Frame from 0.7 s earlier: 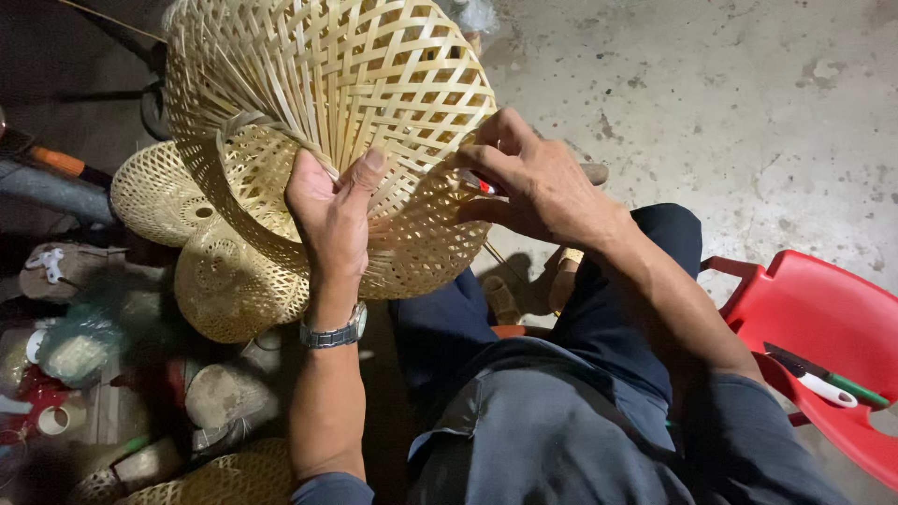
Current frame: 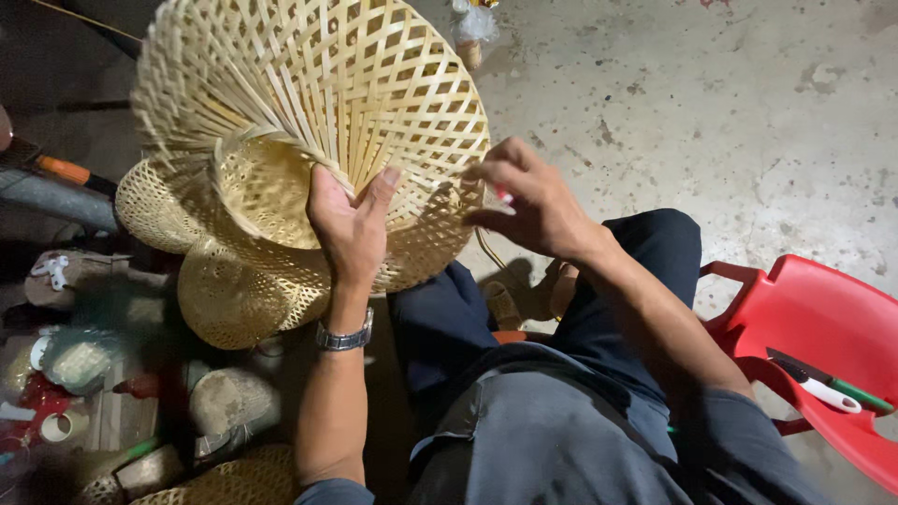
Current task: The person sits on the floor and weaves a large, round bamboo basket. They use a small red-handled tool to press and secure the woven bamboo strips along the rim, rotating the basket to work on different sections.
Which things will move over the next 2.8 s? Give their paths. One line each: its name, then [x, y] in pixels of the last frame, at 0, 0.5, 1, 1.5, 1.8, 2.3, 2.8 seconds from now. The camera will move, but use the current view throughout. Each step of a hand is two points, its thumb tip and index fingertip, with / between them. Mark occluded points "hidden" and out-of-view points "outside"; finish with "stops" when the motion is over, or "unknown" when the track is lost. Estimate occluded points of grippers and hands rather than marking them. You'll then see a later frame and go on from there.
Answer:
large round woven bamboo basket: [312, 137] [309, 143] [314, 143] [321, 145] [320, 141] [327, 163] [293, 150]
small red-handled tool: [502, 195] [507, 147] [508, 148] [495, 162] [563, 148] [507, 225] [521, 262]
left hand: [394, 164]/[363, 146] [398, 205]/[378, 171] [400, 215]/[381, 165] [399, 220]/[384, 177] [401, 224]/[383, 181] [362, 155]/[347, 141] [390, 183]/[366, 156]
right hand: [470, 218]/[467, 171] [493, 168]/[465, 126] [493, 173]/[467, 121] [492, 177]/[473, 140] [515, 183]/[506, 104] [475, 244]/[467, 218] [511, 264]/[504, 268]

